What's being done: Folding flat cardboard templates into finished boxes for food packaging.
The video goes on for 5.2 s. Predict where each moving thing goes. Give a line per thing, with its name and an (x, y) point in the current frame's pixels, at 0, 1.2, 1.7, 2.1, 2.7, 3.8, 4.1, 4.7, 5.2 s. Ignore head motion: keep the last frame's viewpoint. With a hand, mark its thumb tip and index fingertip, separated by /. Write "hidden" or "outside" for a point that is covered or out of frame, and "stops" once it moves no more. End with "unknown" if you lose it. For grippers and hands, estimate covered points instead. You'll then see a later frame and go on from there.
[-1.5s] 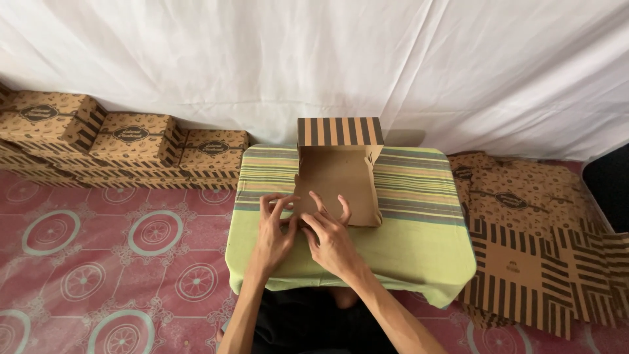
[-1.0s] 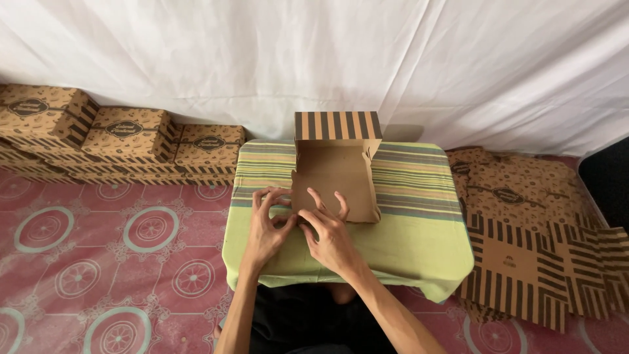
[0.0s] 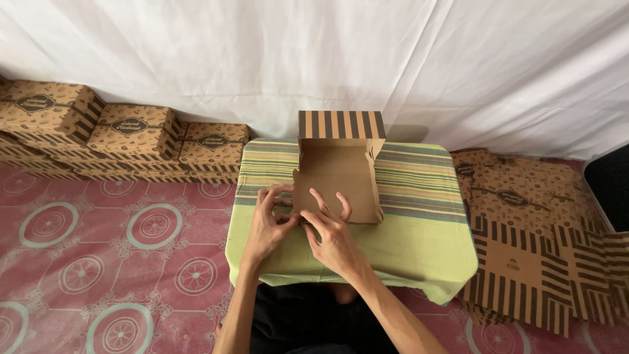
left hand: (301, 216)/(294, 189) (299, 213)/(291, 189) (298, 214)/(291, 188) (297, 215)/(290, 189) (304, 218)/(303, 210) (301, 221)/(302, 223) (298, 220)/(299, 222) (341, 226)/(343, 212) (376, 219)/(373, 214)
right hand: (305, 223)/(299, 214) (305, 223)/(298, 213) (305, 222)/(298, 212) (317, 214)/(309, 212) (308, 214)/(301, 215) (324, 212)/(318, 210) (372, 213)/(373, 206) (373, 211)/(371, 208) (379, 213)/(371, 207)

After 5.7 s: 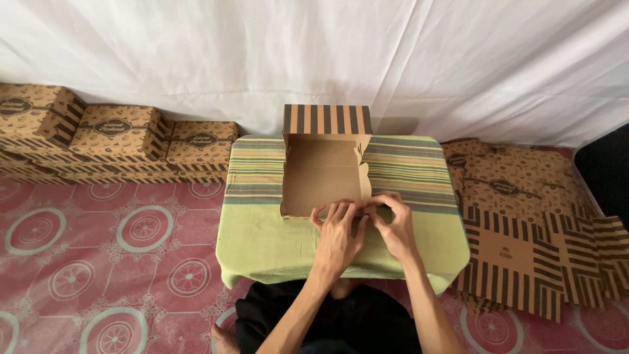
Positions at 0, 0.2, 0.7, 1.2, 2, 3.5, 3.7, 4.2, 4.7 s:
left hand: (366, 217)/(364, 212) (367, 217)/(363, 214) (368, 220)/(367, 215) (367, 220)/(371, 209) (358, 211)/(350, 185) (358, 210)/(351, 191) (360, 212)/(352, 192) stops

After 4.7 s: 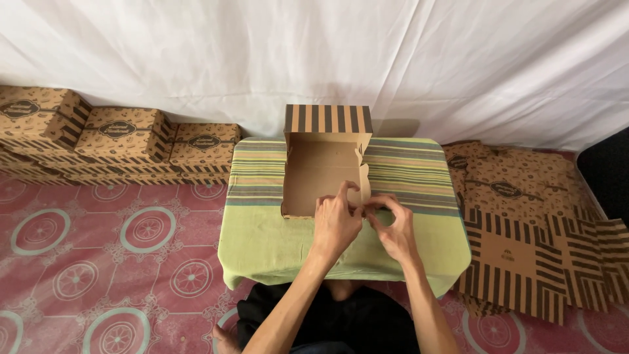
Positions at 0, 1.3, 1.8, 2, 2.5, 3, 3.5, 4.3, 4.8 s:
printed cardboard food box: (326, 164) (326, 165) (333, 163) (332, 165) (350, 162) (365, 149) (339, 169) (336, 191) (337, 194)
left hand: (360, 210)/(357, 191) (353, 208)/(354, 204) (309, 226)/(305, 224) (317, 227)/(309, 228) (359, 236)/(344, 202) (284, 191)/(273, 171) (306, 222)/(278, 169) (300, 218)/(284, 178) (300, 224)/(291, 187)
right hand: (364, 218)/(362, 206) (365, 212)/(358, 214) (377, 206)/(375, 208) (378, 202)/(383, 178) (369, 223)/(385, 214) (440, 152)/(438, 118) (394, 134)/(372, 107) (376, 205)/(360, 184) (377, 232)/(373, 206)

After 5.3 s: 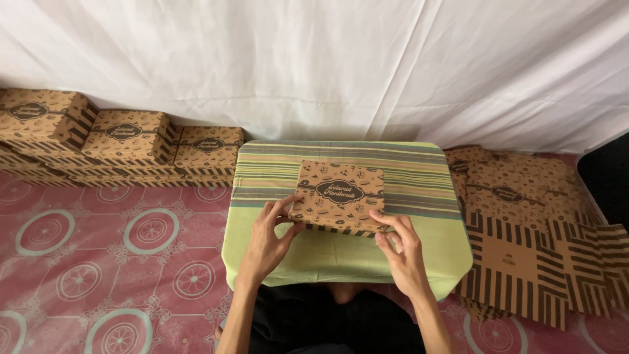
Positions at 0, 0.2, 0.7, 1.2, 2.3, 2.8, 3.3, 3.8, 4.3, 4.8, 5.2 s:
printed cardboard food box: (339, 196) (338, 196) (340, 197) (339, 196) (343, 201) (278, 187) (161, 184) (190, 157) (191, 140) stops
left hand: (303, 228)/(301, 194) (304, 231)/(301, 196) (309, 189)/(311, 176) (326, 180)/(321, 157) (345, 235)/(278, 231) (297, 215)/(220, 221) (175, 199)/(118, 214) (198, 165)/(144, 175) (201, 149)/(155, 157) (200, 146)/(163, 157) (198, 146)/(165, 156)
right hand: (372, 236)/(371, 216) (373, 237)/(370, 218) (366, 203)/(374, 175) (346, 196)/(369, 163) (378, 208)/(383, 171) (374, 201)/(373, 168) (359, 201)/(350, 187) (354, 204)/(347, 192) (351, 202)/(346, 192) stops

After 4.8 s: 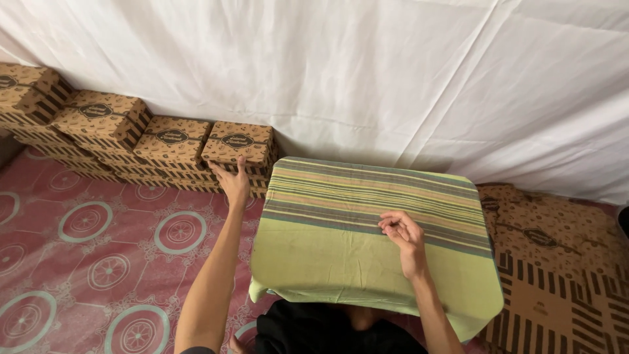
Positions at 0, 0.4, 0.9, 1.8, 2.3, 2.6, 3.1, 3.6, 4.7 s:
flat cardboard box template: (541, 279) (541, 279) (541, 279) (541, 279) (541, 279) (542, 274) (571, 266) (555, 268) (408, 229)
left hand: (243, 155)/(207, 161) (241, 155)/(209, 161) (298, 203)/(277, 183) (293, 201)/(274, 184) (292, 200)/(274, 184) (292, 201)/(274, 183) (293, 202)/(275, 185) (293, 203)/(274, 182) (295, 203)/(281, 184)
right hand: (386, 227)/(381, 218) (385, 227)/(380, 220) (394, 228)/(389, 219) (494, 288)/(509, 277) (493, 287)/(506, 278) (494, 281)/(498, 282) (561, 267)/(559, 275) (444, 269)/(441, 269) (451, 245)/(449, 252)

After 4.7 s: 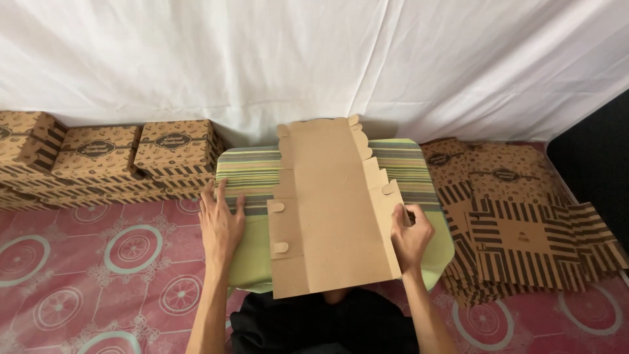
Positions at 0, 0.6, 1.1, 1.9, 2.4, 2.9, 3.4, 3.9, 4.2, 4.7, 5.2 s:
flat cardboard box template: (334, 202) (323, 204) (320, 205) (325, 205) stops
left hand: (243, 197)/(225, 180) (284, 214)/(277, 189) (308, 207)/(299, 189) (347, 237)/(341, 203) (358, 257)/(340, 208) (357, 250)/(340, 201) (357, 249)/(340, 204) (352, 240)/(338, 201) (353, 240)/(338, 201) (343, 286)/(331, 248) (314, 305)/(334, 273)
right hand: (398, 207)/(398, 214) (386, 220)/(373, 214) (348, 226)/(343, 203) (350, 224)/(348, 198) (347, 205)/(342, 181) (360, 253)/(360, 221) (349, 191)/(348, 168) (356, 253)/(360, 220) (357, 263)/(359, 229) (355, 267)/(357, 231) (359, 286)/(350, 260)

